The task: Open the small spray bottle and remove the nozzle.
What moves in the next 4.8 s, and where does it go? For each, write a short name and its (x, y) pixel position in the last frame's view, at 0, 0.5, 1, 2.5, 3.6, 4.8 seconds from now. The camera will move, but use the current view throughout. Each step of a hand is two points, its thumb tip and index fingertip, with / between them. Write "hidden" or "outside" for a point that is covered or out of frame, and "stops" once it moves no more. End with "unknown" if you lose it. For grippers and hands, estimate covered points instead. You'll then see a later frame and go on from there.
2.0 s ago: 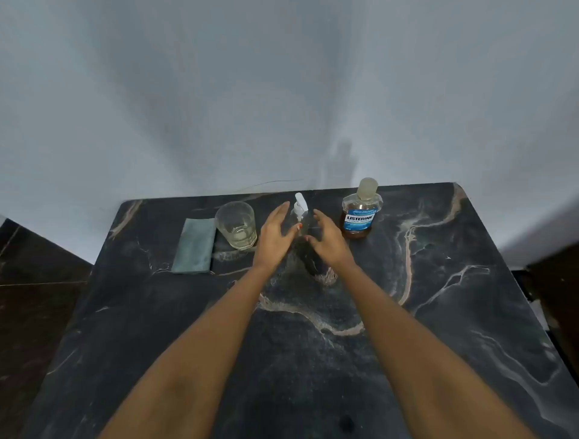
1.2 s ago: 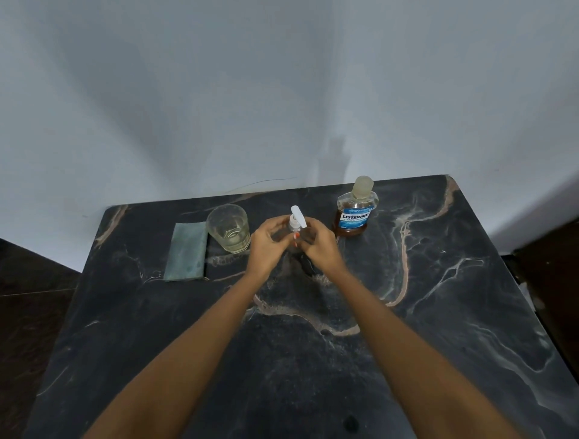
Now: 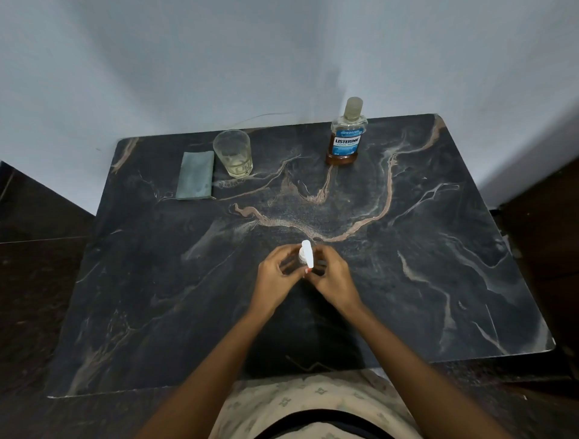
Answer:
white pump nozzle with tube: (306, 254) (306, 255) (307, 254) (305, 253) (306, 249) (383, 261)
right hand: (302, 273)/(307, 253) (326, 264)/(314, 246) (297, 261)/(304, 253) (304, 264)/(301, 241) (296, 264)/(302, 242) (382, 256)/(394, 253)

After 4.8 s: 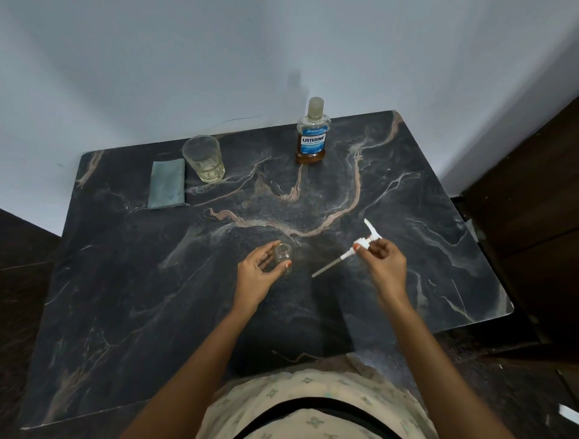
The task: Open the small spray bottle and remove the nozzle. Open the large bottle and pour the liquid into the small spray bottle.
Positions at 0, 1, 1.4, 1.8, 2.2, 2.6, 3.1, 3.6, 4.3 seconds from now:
white pump nozzle with tube: (356, 247) (361, 284) stops
large Listerine bottle: (312, 139) (312, 139) (312, 139) (312, 139) (312, 139) (314, 140) (325, 168) (343, 228) (346, 243)
translucent bottle cap: (316, 108) (316, 108) (316, 108) (316, 108) (316, 108) (318, 112) (330, 138) (352, 202) (355, 227)
left hand: (289, 266)/(279, 241) (288, 267)/(275, 236) (265, 244)/(260, 226) (277, 195)/(269, 176) (299, 146)/(290, 123) (306, 137)/(303, 120) (317, 168)/(313, 149) (335, 231)/(332, 210) (341, 253)/(335, 228)
right hand: (354, 242)/(365, 238) (367, 274)/(373, 281) (327, 243)/(331, 239) (309, 192)/(316, 182) (315, 143)/(332, 117) (320, 141)/(325, 118) (332, 170)/(337, 143) (348, 231)/(352, 202) (352, 254)/(355, 221)

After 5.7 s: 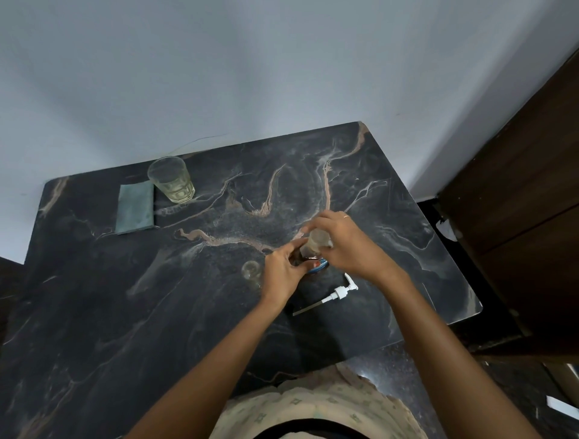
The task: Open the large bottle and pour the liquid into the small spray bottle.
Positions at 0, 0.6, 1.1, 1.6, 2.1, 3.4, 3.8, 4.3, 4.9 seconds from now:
translucent bottle cap: (319, 240) (318, 240) (332, 223) (372, 251) stops
left hand: (319, 263)/(308, 239) (318, 264)/(309, 239) (319, 264)/(312, 237) (315, 265)/(307, 237) (315, 265)/(304, 238) (316, 265)/(306, 237) (317, 266)/(307, 237) (317, 265)/(310, 237) (262, 283)/(245, 243)
right hand: (315, 247)/(302, 230) (309, 248)/(302, 227) (327, 229)/(318, 208) (365, 254)/(369, 241) (369, 260)/(376, 257) (365, 261)/(370, 248) (366, 262)/(380, 243) (309, 272)/(315, 236) (305, 272)/(312, 242)

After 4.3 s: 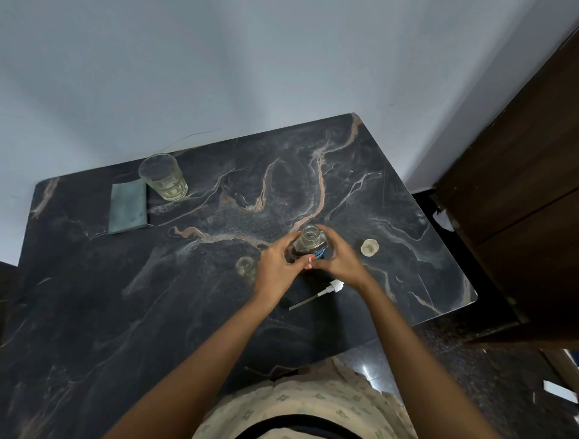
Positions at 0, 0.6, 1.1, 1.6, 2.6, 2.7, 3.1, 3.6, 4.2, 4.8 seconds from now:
small clear bottle: (247, 269) (245, 268) (245, 265) (247, 236) (238, 224) (237, 224) (234, 227) (234, 228) (239, 227) (240, 228)
large Listerine bottle: (310, 246) (309, 248) (307, 249) (299, 211) (287, 170) (287, 170) (291, 164) (292, 160) (295, 158) (297, 156)
left hand: (312, 259)/(304, 231) (257, 278)/(239, 239) (258, 278)/(248, 254) (263, 248)/(249, 217) (257, 233)/(240, 202) (258, 234)/(239, 203) (255, 234)/(236, 203) (256, 235)/(237, 204) stops
right hand: (304, 267)/(309, 230) (300, 266)/(307, 236) (296, 268)/(304, 238) (287, 228)/(296, 196) (284, 177)/(276, 154) (284, 177)/(276, 153) (286, 173)/(276, 152) (288, 164)/(275, 148) (291, 161)/(279, 146) (292, 158)/(280, 144)

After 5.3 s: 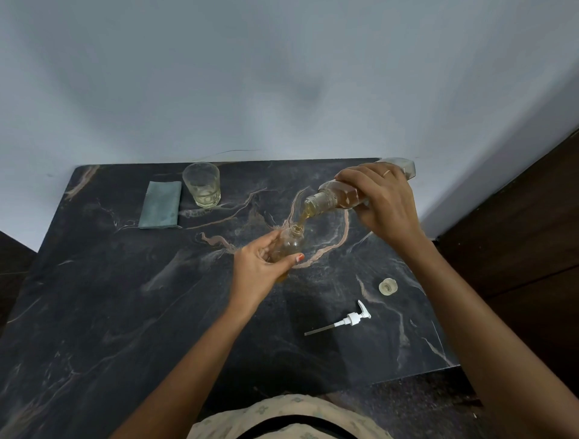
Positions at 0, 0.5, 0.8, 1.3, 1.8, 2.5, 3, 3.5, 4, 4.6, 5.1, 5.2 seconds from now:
small clear bottle: (286, 246) (286, 246) (287, 247) (287, 248) (288, 247) (291, 247) (293, 248) (297, 249) (294, 264) (286, 287) stops
large Listerine bottle: (354, 188) (356, 188) (357, 187) (358, 189) (360, 188) (362, 189) (362, 195) (359, 206) (349, 239) (350, 269) stops
left hand: (300, 258)/(288, 227) (300, 260)/(288, 226) (302, 260)/(289, 226) (303, 261)/(287, 228) (304, 260)/(290, 227) (306, 260)/(293, 230) (309, 261)/(295, 228) (312, 263)/(304, 232) (307, 280)/(300, 251) (296, 303)/(290, 274) stops
right hand: (349, 191)/(341, 176) (349, 188)/(342, 175) (351, 186)/(342, 175) (353, 186)/(343, 176) (353, 185)/(344, 173) (354, 184)/(345, 176) (355, 191)/(344, 181) (353, 207)/(343, 190) (325, 251)/(337, 224) (329, 288)/(344, 260) stops

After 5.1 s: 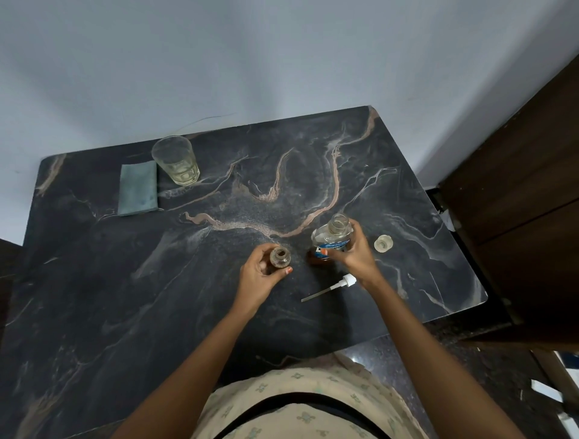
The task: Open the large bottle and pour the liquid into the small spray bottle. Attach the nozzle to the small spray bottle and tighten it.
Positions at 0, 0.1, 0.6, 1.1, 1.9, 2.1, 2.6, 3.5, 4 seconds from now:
white pump nozzle with tube: (341, 283) (341, 283) (341, 283) (341, 283) (323, 222) (302, 219) (273, 245) (276, 246) (281, 248)
right hand: (320, 253)/(335, 221) (322, 256)/(336, 222) (358, 267)/(367, 267) (347, 271)/(362, 272) (329, 214)/(349, 199) (305, 217)/(319, 196) (276, 253)/(280, 233) (275, 261)/(276, 245) (280, 263)/(275, 244)

